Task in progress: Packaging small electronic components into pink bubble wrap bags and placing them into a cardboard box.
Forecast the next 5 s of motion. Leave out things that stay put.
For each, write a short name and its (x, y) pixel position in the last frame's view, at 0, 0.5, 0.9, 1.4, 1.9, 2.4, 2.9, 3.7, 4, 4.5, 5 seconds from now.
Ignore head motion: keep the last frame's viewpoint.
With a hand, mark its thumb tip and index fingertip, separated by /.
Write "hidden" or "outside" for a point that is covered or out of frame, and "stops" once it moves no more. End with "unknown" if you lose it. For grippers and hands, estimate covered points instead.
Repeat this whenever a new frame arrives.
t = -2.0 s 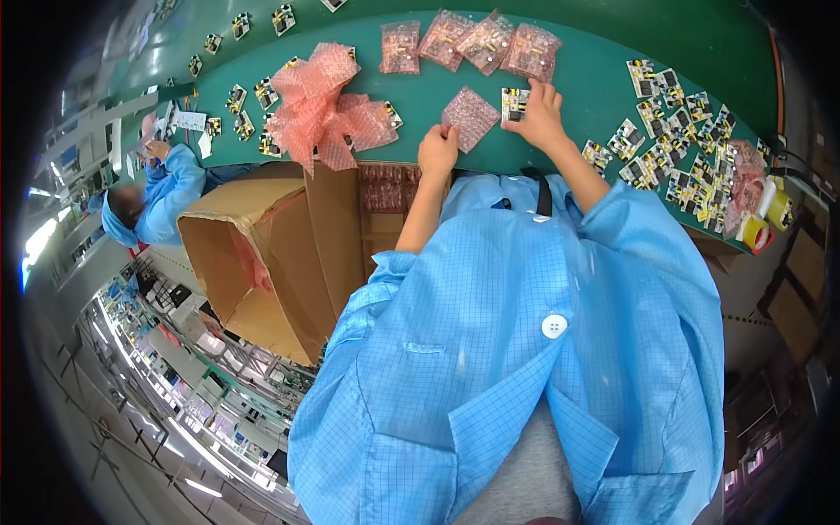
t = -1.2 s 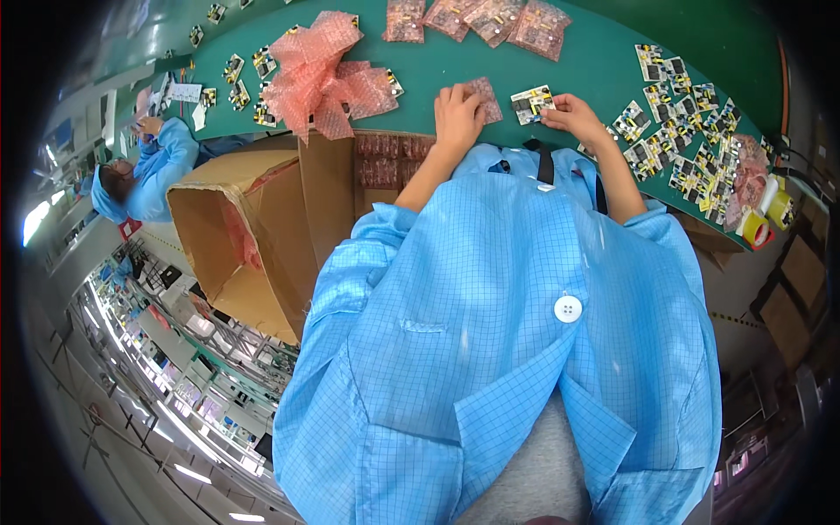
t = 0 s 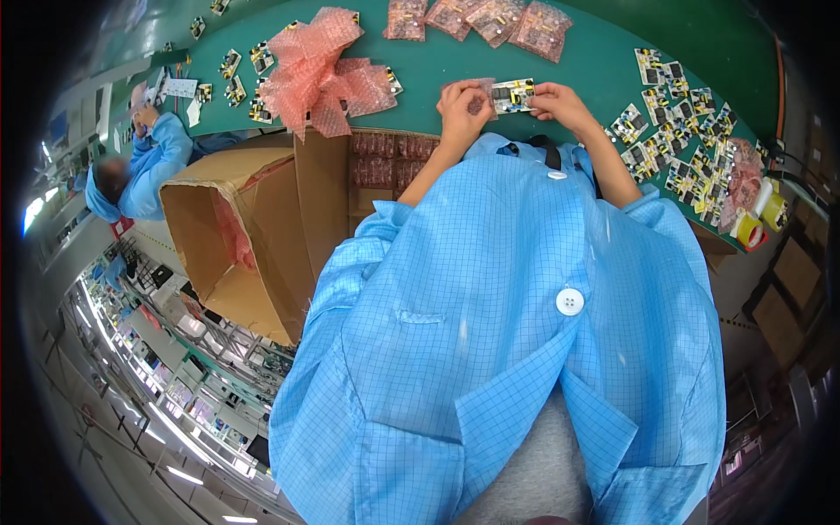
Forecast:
pink bubble wrap bag: (478, 97) (472, 93) (477, 92) (482, 97) (495, 87) (502, 92) (502, 83) (487, 77) (487, 77) (495, 76) (506, 65)
small circuit board: (513, 96) (518, 91) (510, 96) (513, 97) (521, 88) (515, 94) (514, 86) (509, 79) (510, 80) (512, 77) (512, 67)
left hand: (486, 105)/(484, 100) (489, 108)/(486, 105) (486, 100)/(484, 99) (492, 102)/(490, 98) (502, 101)/(502, 95) (509, 95)/(507, 89) (512, 94)/(512, 87) (507, 86)/(493, 85) (501, 87)/(495, 86) (509, 86)/(504, 81) (521, 84)/(517, 79)
right hand: (527, 101)/(528, 96) (531, 97)/(531, 95) (523, 112)/(527, 98) (526, 110)/(529, 96) (528, 98)/(532, 87) (525, 104)/(531, 87) (521, 101)/(536, 85) (518, 97)/(530, 77) (518, 96)/(532, 79) (518, 92)/(533, 79) (524, 86)/(538, 71)

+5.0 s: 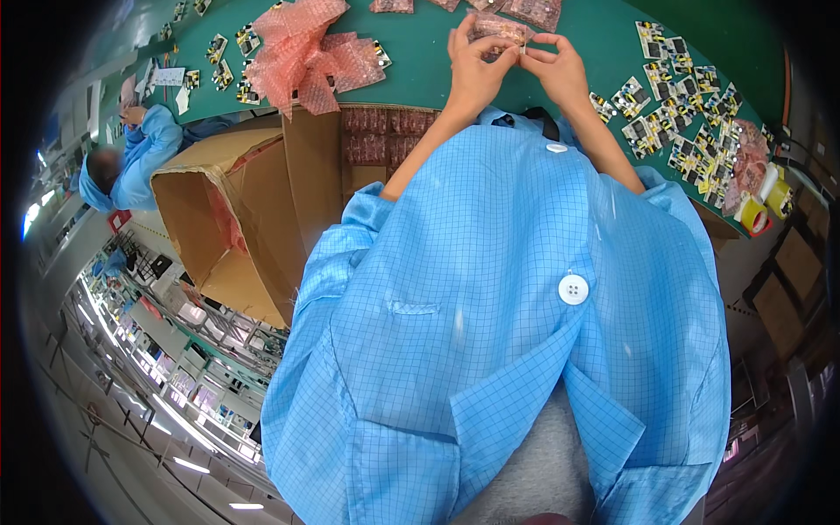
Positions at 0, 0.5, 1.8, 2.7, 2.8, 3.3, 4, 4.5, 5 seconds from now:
pink bubble wrap bag: (499, 34) (493, 50) (493, 81) (540, 2) (540, 3) outside (493, 18) (559, 118) (559, 206)
small circuit board: (505, 37) (498, 51) (498, 80) hidden hidden hidden hidden hidden hidden
circuit board in pink bubble bag: (391, 5) (391, 5) hidden outside outside outside (431, 6) (410, 110) (468, 240)
circuit board in pink bubble bag: (445, 4) (445, 4) (445, 4) (445, 4) (445, 4) (441, 2) (456, 31) (481, 111) (497, 193)
circuit board in pink bubble bag: (487, 4) (487, 4) (487, 4) (487, 4) (487, 4) outside (472, 26) (517, 125) (522, 201)
circuit board in pink bubble bag: (534, 10) (534, 10) (534, 10) (521, 14) (520, 14) outside (480, 26) (520, 81) (536, 210)
left hand: (515, 54)/(510, 48) (485, 49)/(482, 40) (465, 54)/(498, 58) (383, 0)/(375, 7) (386, 2)/(353, 13) (401, 1)/outside (450, 22)/(452, 16) (456, 136)/(471, 90) (496, 226)/(499, 170)
right hand: (518, 56)/(533, 41) (525, 64)/(526, 43) (517, 76)/(512, 83) (521, 6)/(550, 5) (529, 5)/(563, 10) outside (479, 12)/outside (553, 133)/(524, 98) (546, 251)/(552, 182)

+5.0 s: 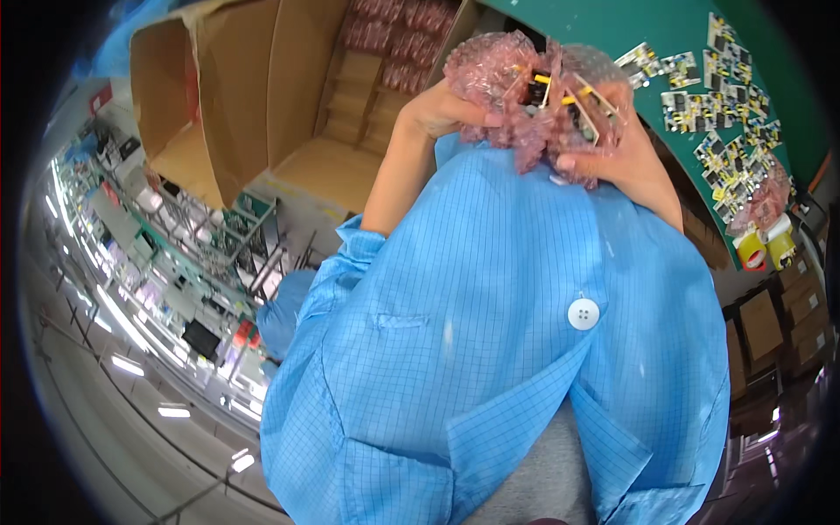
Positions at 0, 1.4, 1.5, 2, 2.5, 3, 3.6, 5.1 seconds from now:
pink bubble wrap bag: (588, 115) (380, 68) (385, 67) (377, 66) hidden hidden hidden hidden
circuit board in pink bubble bag: (478, 70) (351, 59) (352, 58) (346, 63) hidden hidden hidden hidden
circuit board in pink bubble bag: (509, 85) (368, 64) (371, 63) (361, 64) hidden hidden hidden hidden
circuit board in pink bubble bag: (538, 102) (374, 67) (377, 67) (368, 65) hidden hidden hidden hidden
circuit board in pink bubble bag: (566, 98) (361, 67) (364, 66) (359, 65) hidden hidden hidden hidden
left hand: (501, 114)/(523, 56) (359, 69)/(347, 58) (361, 69)/(351, 60) (380, 83)/(373, 65) (401, 110)/(396, 103) outside outside outside
right hand: (560, 159)/(585, 90) (359, 72)/(384, 75) (373, 75)/(395, 75) (315, 103)/(318, 107) outside unknown

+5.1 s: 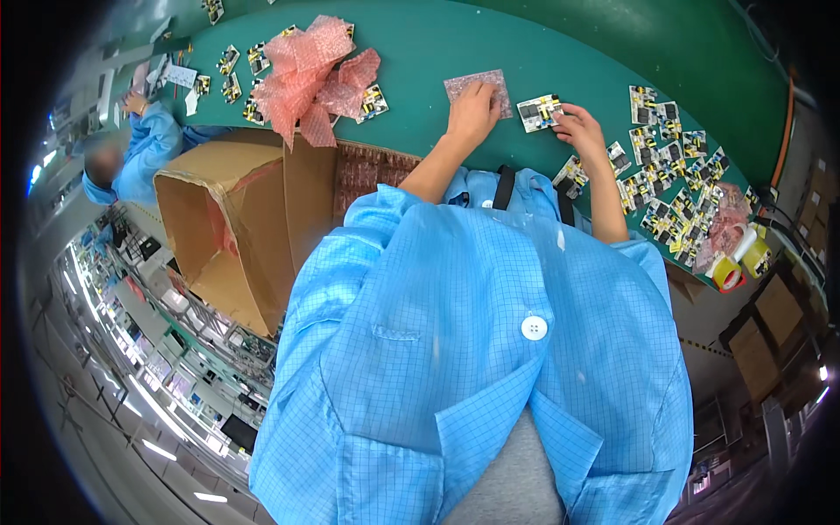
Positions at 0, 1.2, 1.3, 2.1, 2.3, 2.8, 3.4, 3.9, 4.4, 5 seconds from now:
pink bubble wrap bag: (478, 94) (486, 101) (485, 102) (497, 98) (498, 106) (495, 106) (491, 135) (469, 144) (466, 121) (435, 49)
small circuit board: (539, 113) (519, 104) (519, 104) (520, 103) (512, 107) (505, 107) (499, 131) (479, 139) (471, 123) (438, 48)
left hand: (498, 104)/(495, 93) (495, 109)/(495, 102) (495, 109)/(495, 102) (504, 118)/(504, 108) (502, 116)/(502, 106) (432, 84)/(434, 70) (502, 139)/(511, 116) (481, 140)/(492, 126) (489, 134)/(493, 108) (429, 77)/(423, 71)
right hand: (557, 112)/(561, 110) (535, 112)/(539, 106) (532, 115)/(536, 107) (524, 116)/(530, 110) (520, 123)/(525, 116) (532, 130)/(530, 114) (530, 152)/(522, 132) (514, 156)/(505, 135) (497, 137)/(489, 117) (455, 46)/(457, 41)

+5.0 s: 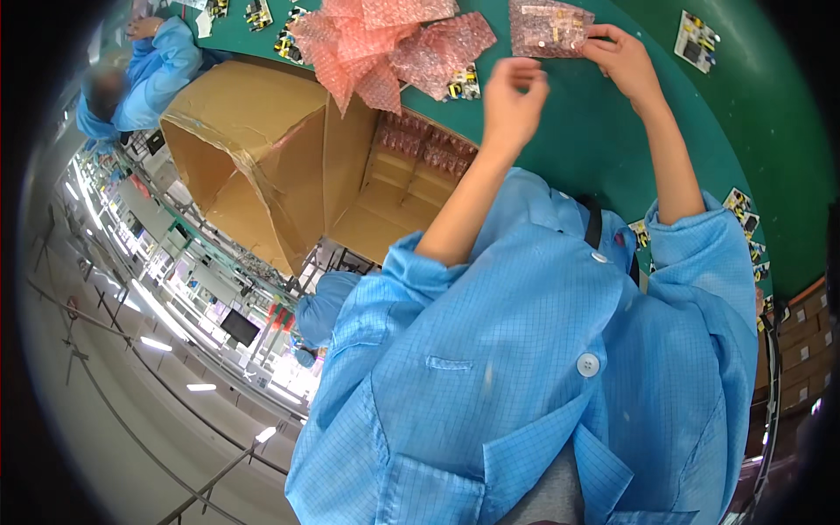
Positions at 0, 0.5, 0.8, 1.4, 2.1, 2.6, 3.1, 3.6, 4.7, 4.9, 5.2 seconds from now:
pink bubble wrap bag: (550, 29) (542, 10) (529, 15) stops
small circuit board: (554, 29) (526, 14) (525, 14) hidden hidden hidden hidden hidden hidden hidden hidden
pink bubble wrap bag: (458, 41) (466, 40) (452, 34) (570, 131) (563, 121) (562, 121) (563, 126) (571, 132) (594, 143) (592, 146) (596, 150)
small circuit board: (697, 41) (697, 41) (695, 48) (694, 114) (622, 150) (619, 127) (612, 124) (611, 133) (615, 145) stops
left hand: (543, 81)/(535, 66) (461, 45)/(440, 36) (469, 44)/(430, 23) (570, 163)/(587, 137) (579, 137)/(589, 120) (583, 128)/(580, 122) (584, 136)/(585, 132) (591, 146)/(592, 142) (602, 149)/(604, 140) (606, 152)/(607, 143) (600, 143)/(600, 133)
right hand: (583, 47)/(585, 37) (551, 33)/(565, 32) (680, 45)/(717, 54) (679, 117)/(717, 103) (641, 173)/(645, 154) (633, 155)/(638, 138) (624, 153)/(630, 137) (622, 158)/(629, 142) (624, 159)/(624, 153) (622, 160)/(623, 155) (632, 161)/(635, 154)

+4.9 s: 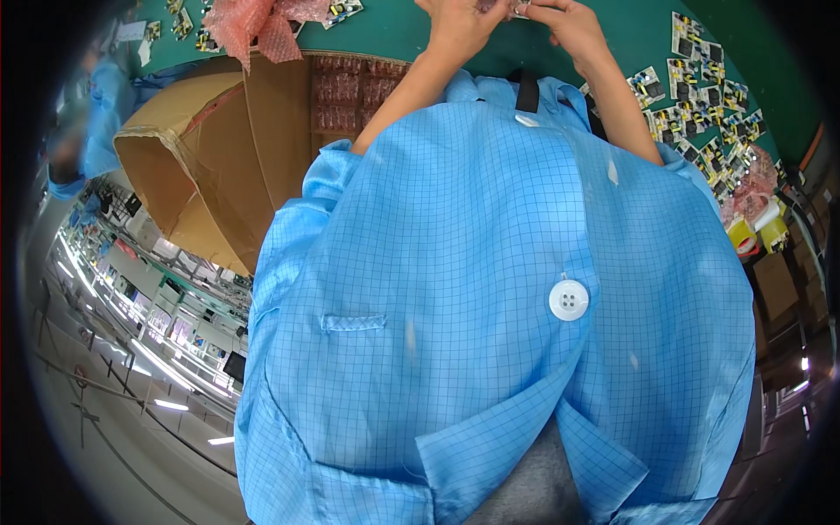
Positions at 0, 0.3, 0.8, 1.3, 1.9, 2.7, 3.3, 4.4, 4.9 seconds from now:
pink bubble wrap bag: (491, 7) (493, 3) (493, 0) outside outside outside outside stops
small circuit board: (517, 7) (522, 3) (520, 1) outside outside outside outside hidden hidden
pink bubble wrap bag: (306, 8) (306, 8) (306, 8) (306, 8) (306, 8) (306, 8) outside (468, 4) (461, 6)
left hand: (506, 4)/outside outside outside outside outside outside outside (455, 35)/(459, 27) (480, 3)/outside
right hand: (528, 6)/(529, 6) (539, 4)/(543, 2) outside outside outside outside unknown

